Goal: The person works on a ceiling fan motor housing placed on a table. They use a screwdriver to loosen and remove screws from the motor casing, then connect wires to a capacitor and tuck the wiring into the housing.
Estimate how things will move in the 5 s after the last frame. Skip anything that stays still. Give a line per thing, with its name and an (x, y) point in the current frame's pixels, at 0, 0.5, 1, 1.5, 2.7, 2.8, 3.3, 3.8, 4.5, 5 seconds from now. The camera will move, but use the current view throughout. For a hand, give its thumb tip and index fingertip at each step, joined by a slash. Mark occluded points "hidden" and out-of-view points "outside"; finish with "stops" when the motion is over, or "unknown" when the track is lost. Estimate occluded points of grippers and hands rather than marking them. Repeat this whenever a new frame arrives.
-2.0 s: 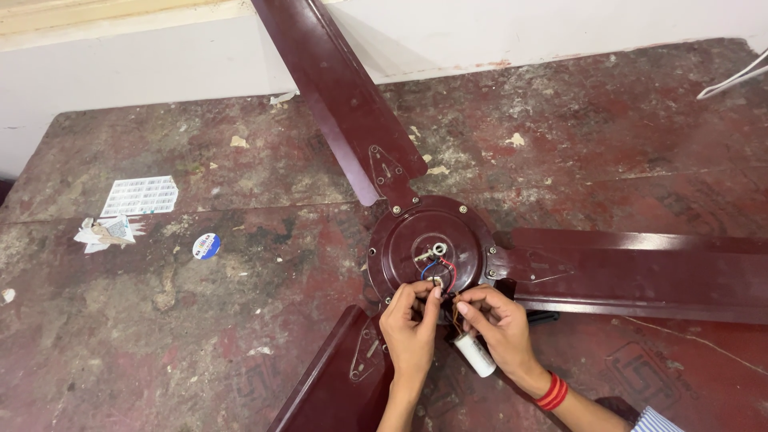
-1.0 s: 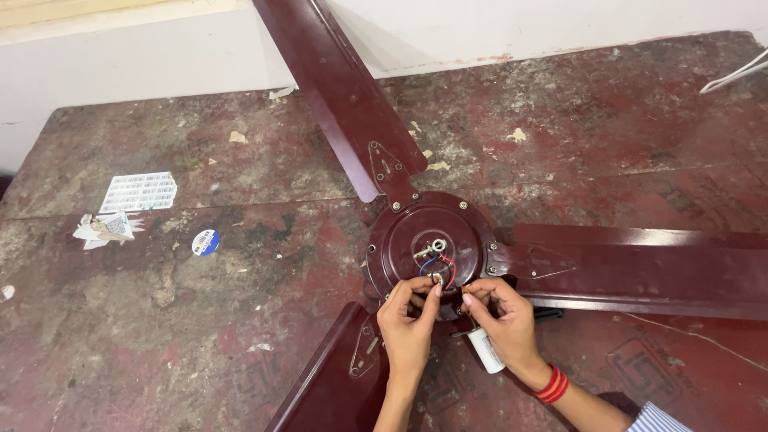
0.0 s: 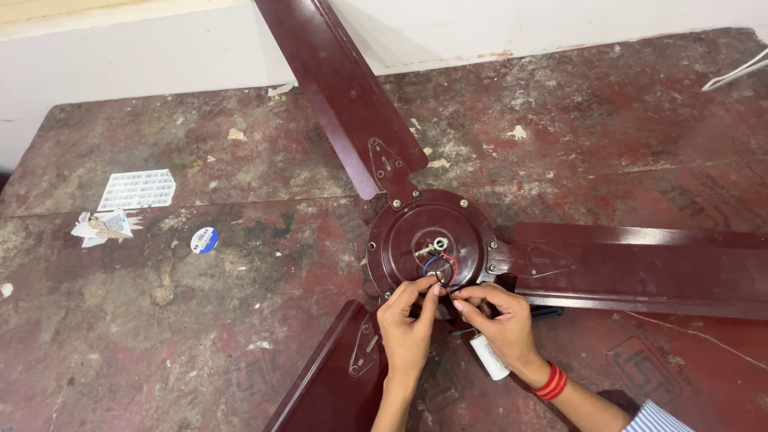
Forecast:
white cylindrical capacitor with leads: (490, 358) (486, 356) (484, 356) (485, 351) (486, 358) (486, 357) (480, 352) (474, 352) stops
left hand: (437, 288)/(437, 278) (442, 293)/(437, 278) (443, 295)/(439, 280) (444, 296)/(436, 283) (449, 297)/(422, 287) (450, 295)/(425, 290) (455, 298)/(448, 291) (456, 295)/(445, 278) (454, 294)/(451, 288) (455, 296)/(454, 284)
right hand: (458, 307)/(457, 295) (456, 305)/(456, 291) (456, 304)/(456, 295) (474, 291)/(474, 283) (465, 295)/(455, 284) (467, 290)/(460, 281) stops

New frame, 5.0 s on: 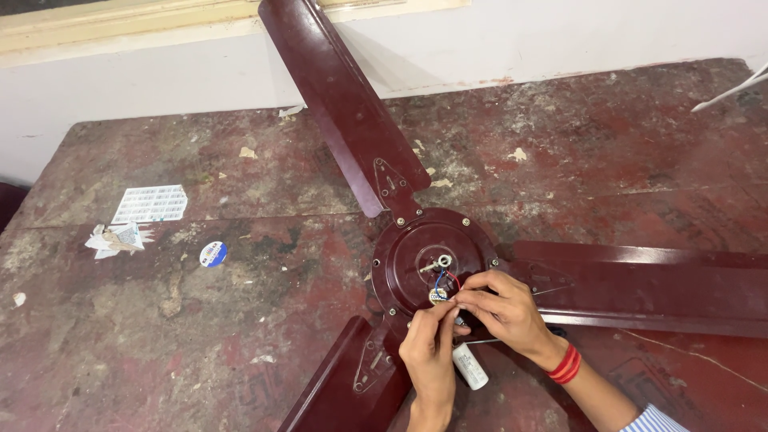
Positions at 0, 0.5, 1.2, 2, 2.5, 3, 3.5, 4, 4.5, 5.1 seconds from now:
left hand: (454, 313)/(452, 301) (451, 312)/(446, 299) (452, 312)/(448, 299) (446, 314)/(451, 306) (442, 314)/(451, 311) (443, 314)/(451, 315) (444, 314)/(449, 315) (440, 314)/(444, 321) (447, 317)/(452, 311) (445, 315)/(447, 308)
right hand: (464, 304)/(460, 294) (469, 304)/(459, 297) (468, 304)/(460, 297) (465, 307)/(459, 300) (463, 310)/(458, 302) (461, 319)/(455, 309) (456, 322)/(455, 310) (461, 320)/(456, 312) (465, 319)/(455, 304) (459, 311)/(455, 301)

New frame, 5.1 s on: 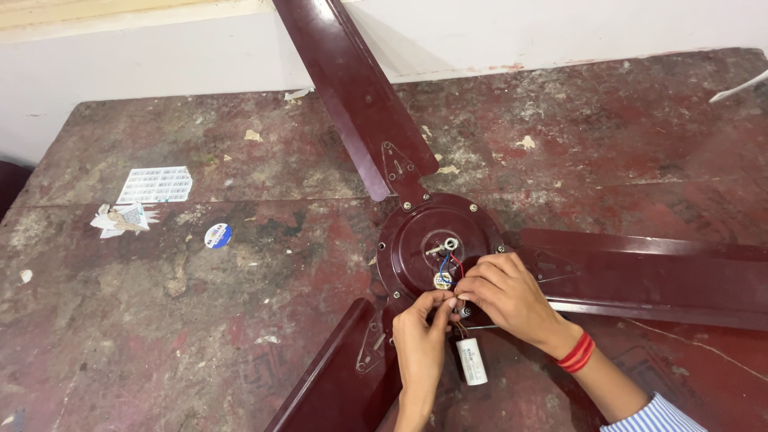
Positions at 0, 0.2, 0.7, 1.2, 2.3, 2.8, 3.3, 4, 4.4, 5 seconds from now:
left hand: (450, 299)/(453, 293) (450, 299)/(453, 292) (451, 298)/(449, 291) (452, 297)/(449, 288) (457, 300)/(452, 301) (453, 296)/(449, 297) (459, 301)/(450, 301) (462, 301)/(454, 303) (467, 305)/(454, 300) (449, 297)/(447, 295)
right hand: (465, 296)/(461, 286) (464, 296)/(458, 285) (458, 296)/(465, 286) (467, 294)/(462, 284) (474, 284)/(473, 265) (492, 261)/(497, 252) (471, 302)/(469, 295) (471, 308)/(466, 304) (483, 297)/(478, 295) (479, 303)/(473, 297)

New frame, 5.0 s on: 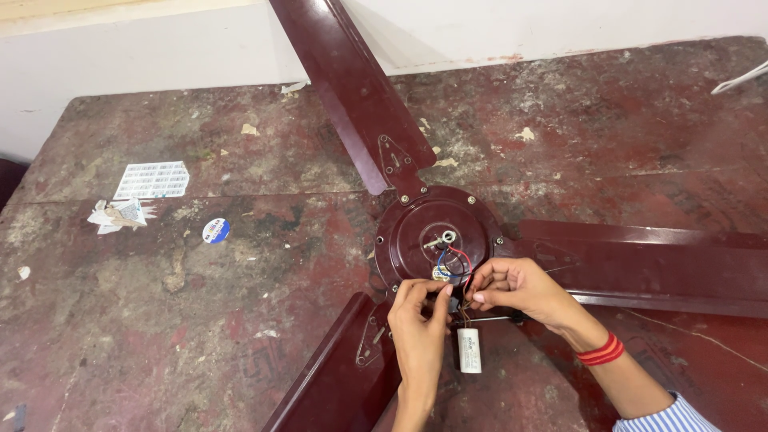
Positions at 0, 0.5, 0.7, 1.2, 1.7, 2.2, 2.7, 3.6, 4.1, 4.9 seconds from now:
left hand: (449, 289)/(447, 287) (473, 308)/(457, 294) (465, 302)/(456, 291) (455, 293)/(452, 281) (453, 297)/(453, 278) (453, 295)/(449, 290) (459, 295)/(457, 286) (455, 289)/(463, 287) (457, 288)/(454, 279) (464, 294)/(462, 287)
right hand: (479, 294)/(474, 289) (481, 295)/(477, 293) (482, 285)/(476, 275) (479, 280)/(480, 270) (472, 301)/(456, 288) (460, 291)/(440, 283) (458, 286)/(447, 279) (470, 300)/(477, 287) stops

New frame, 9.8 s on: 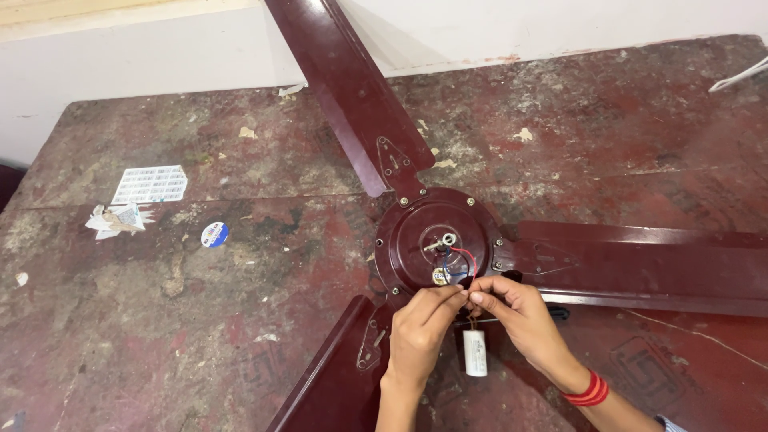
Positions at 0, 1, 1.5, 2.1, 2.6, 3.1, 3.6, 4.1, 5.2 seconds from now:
white cylindrical capacitor with leads: (475, 353) (472, 348) (472, 348) (476, 354) (489, 345) (494, 354) (496, 352) (494, 356) (488, 352)
right hand: (477, 294)/(468, 295) (476, 297)/(489, 283) (476, 296)/(473, 282) (470, 300)/(465, 285) (474, 299)/(472, 286) (470, 304)/(471, 294) (476, 297)/(476, 286) (468, 303)/(477, 298) (466, 308)/(480, 288)

